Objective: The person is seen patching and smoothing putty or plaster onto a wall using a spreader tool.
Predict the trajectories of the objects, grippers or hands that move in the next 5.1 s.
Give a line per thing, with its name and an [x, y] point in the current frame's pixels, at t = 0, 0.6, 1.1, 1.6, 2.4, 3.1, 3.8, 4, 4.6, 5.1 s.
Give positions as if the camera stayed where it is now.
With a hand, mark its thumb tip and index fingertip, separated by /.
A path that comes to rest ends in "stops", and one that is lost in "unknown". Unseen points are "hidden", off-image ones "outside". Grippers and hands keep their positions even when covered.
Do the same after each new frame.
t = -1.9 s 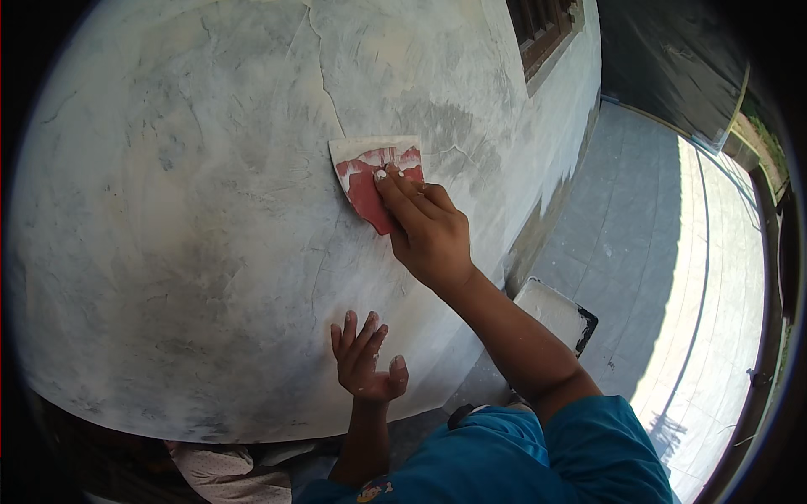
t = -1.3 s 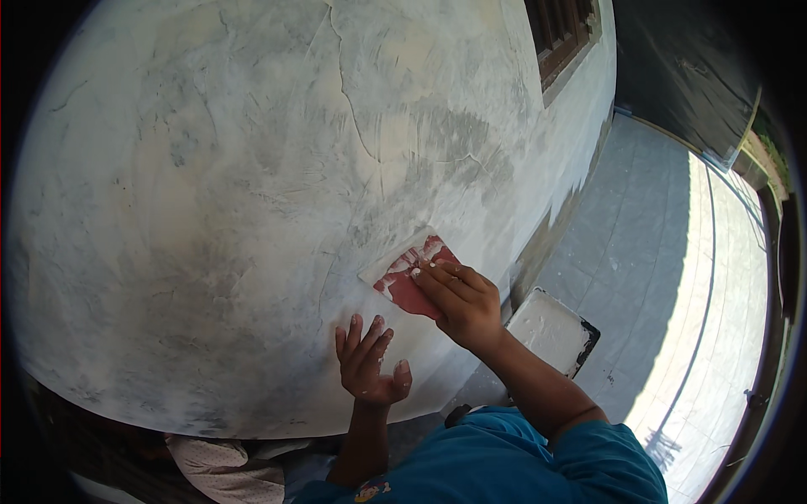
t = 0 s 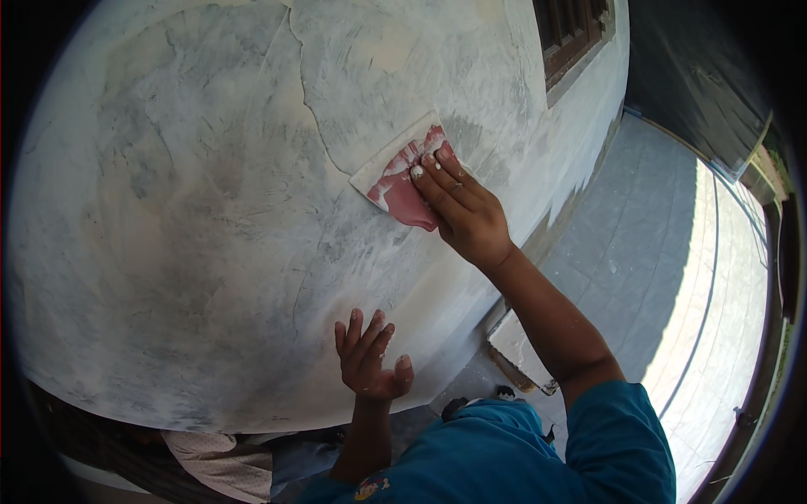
red plastic putty spreader: [406, 174] [442, 200] [398, 233] [496, 315] [563, 371] [553, 352] [531, 372] [528, 380] [529, 381] [537, 370]
right hand: [439, 199]/[418, 175] [462, 223]/[451, 199] [426, 253]/[413, 235] [509, 336]/[501, 326] [575, 376]/[570, 375] [560, 349]/[563, 349] [541, 367]/[542, 365] [538, 373]/[541, 373] [537, 375]/[539, 374] [547, 362]/[544, 362]

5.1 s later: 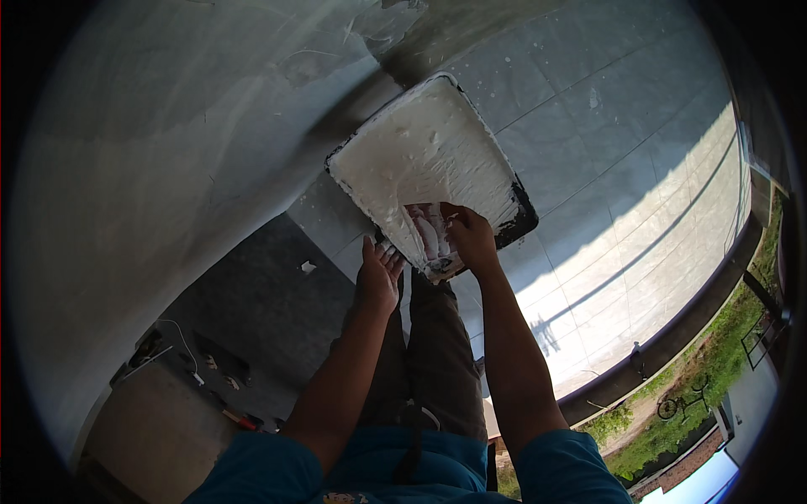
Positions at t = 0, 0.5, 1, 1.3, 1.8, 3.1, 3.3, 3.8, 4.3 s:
red plastic putty spreader: [430, 229] [465, 213] [412, 227] [417, 237] [455, 223] [492, 215] [508, 249] [528, 271] [530, 274]
right hand: [452, 224]/[447, 216] [483, 222]/[479, 211] [431, 220]/[436, 217] [438, 228]/[439, 221] [475, 234]/[470, 227] [500, 242]/[496, 218] [513, 276]/[513, 251] [535, 299]/[534, 276] [528, 307]/[528, 265]

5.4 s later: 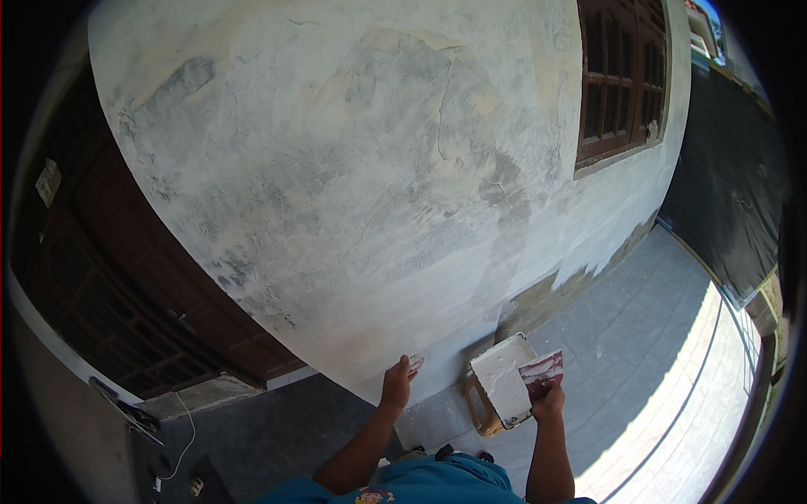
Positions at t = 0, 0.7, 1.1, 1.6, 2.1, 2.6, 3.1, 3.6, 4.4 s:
red plastic putty spreader: [542, 372] [457, 339] [420, 330] [389, 326] [388, 283] [341, 296] [329, 308] [328, 315] [341, 287]
left hand: [401, 355]/[418, 359] [306, 334]/[303, 317] [291, 334]/[285, 315] [287, 327]/[287, 306] [286, 335]/[290, 308] stops
right hand: [543, 383]/[541, 374] [465, 353]/[463, 339] [431, 337]/[429, 325] [398, 341]/[400, 332] [384, 305]/[396, 291] [332, 319]/[342, 301] [326, 335]/[329, 316] [332, 340]/[331, 321] [341, 310]/[345, 292]

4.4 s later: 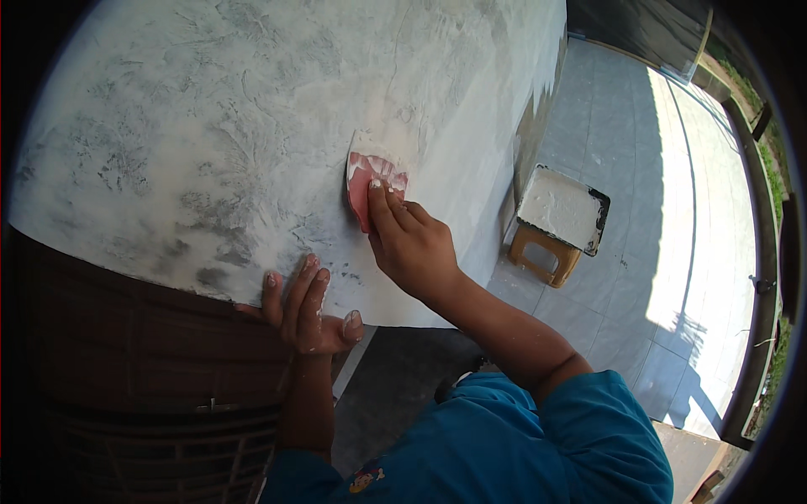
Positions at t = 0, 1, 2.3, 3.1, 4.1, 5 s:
red plastic putty spreader: [375, 183] [377, 205] [423, 205] [448, 223] [430, 227] [440, 228]
left hand: [352, 312]/[322, 272] [353, 316]/[321, 273] [351, 312]/[324, 271] [338, 314]/[309, 270] [342, 302]/[324, 269] [342, 295]/[324, 265]
right hand: [395, 216]/[385, 184] [398, 236]/[383, 208] [429, 249]/[427, 221] [458, 244]/[456, 226] [441, 260]/[438, 237] [447, 258]/[443, 237]

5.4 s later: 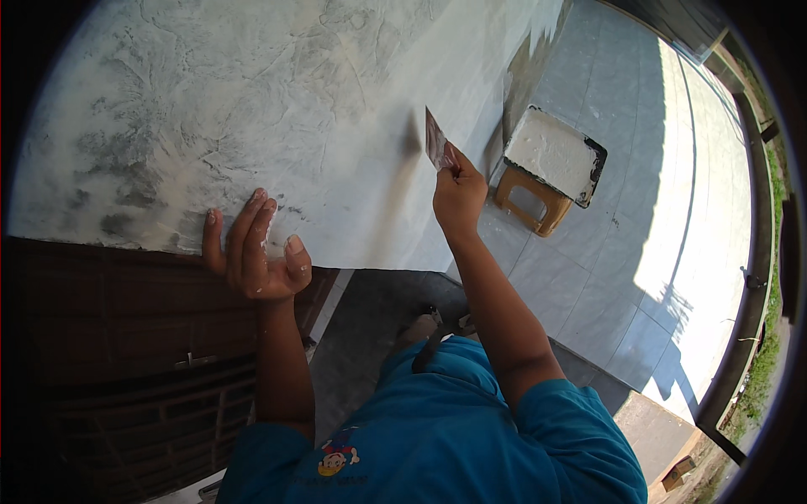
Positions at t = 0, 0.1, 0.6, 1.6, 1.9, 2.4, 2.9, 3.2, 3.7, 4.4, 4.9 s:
red plastic putty spreader: [438, 142] [389, 167] [384, 167] [361, 199] [389, 154] [386, 178] [364, 190] [396, 173] [375, 175] [358, 262] [364, 252]
left hand: [287, 236]/[267, 202] [288, 237]/[267, 204] [285, 267]/[263, 224] [289, 267]/[267, 212] [293, 264]/[268, 210] [292, 261]/[265, 212] [289, 262]/[268, 214] [283, 263]/[260, 219] [280, 285]/[256, 218] [283, 324]/[262, 221] [285, 299]/[284, 207]
right hand: [436, 182]/[435, 158] [400, 207]/[393, 178] [404, 198]/[396, 168] [370, 233]/[364, 199] [398, 208]/[391, 175] [397, 214]/[390, 185] [377, 225]/[367, 195] [405, 215]/[393, 182] [381, 232]/[367, 202] [376, 281]/[360, 261] [385, 271]/[372, 245]

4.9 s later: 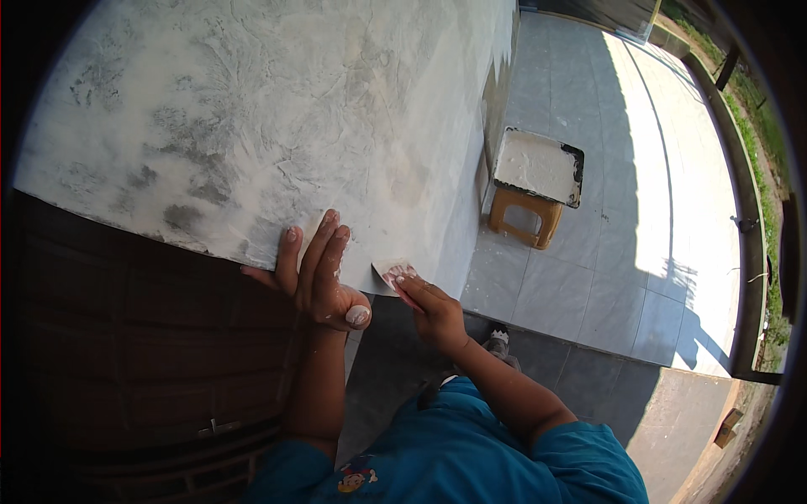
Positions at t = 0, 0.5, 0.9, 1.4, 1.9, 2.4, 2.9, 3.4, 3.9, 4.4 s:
red plastic putty spreader: [397, 278] [383, 87] [399, 75] [433, 81] [426, 92] [404, 106] [374, 129] [383, 242] [366, 214] [335, 197]
left hand: [352, 311]/[336, 227] [363, 296]/[342, 225] [359, 298]/[341, 232] [346, 300]/[321, 238] [345, 299]/[321, 242] [358, 299]/[339, 240] [348, 329]/[269, 286] unknown
right hand: [419, 293]/[405, 269] [410, 132]/[399, 98] [438, 121]/[420, 94] [457, 115]/[440, 93] [449, 128]/[433, 101] [438, 139]/[418, 111] [416, 161]/[386, 134] [412, 258]/[394, 244] [396, 239]/[377, 218] [368, 233]/[344, 211]

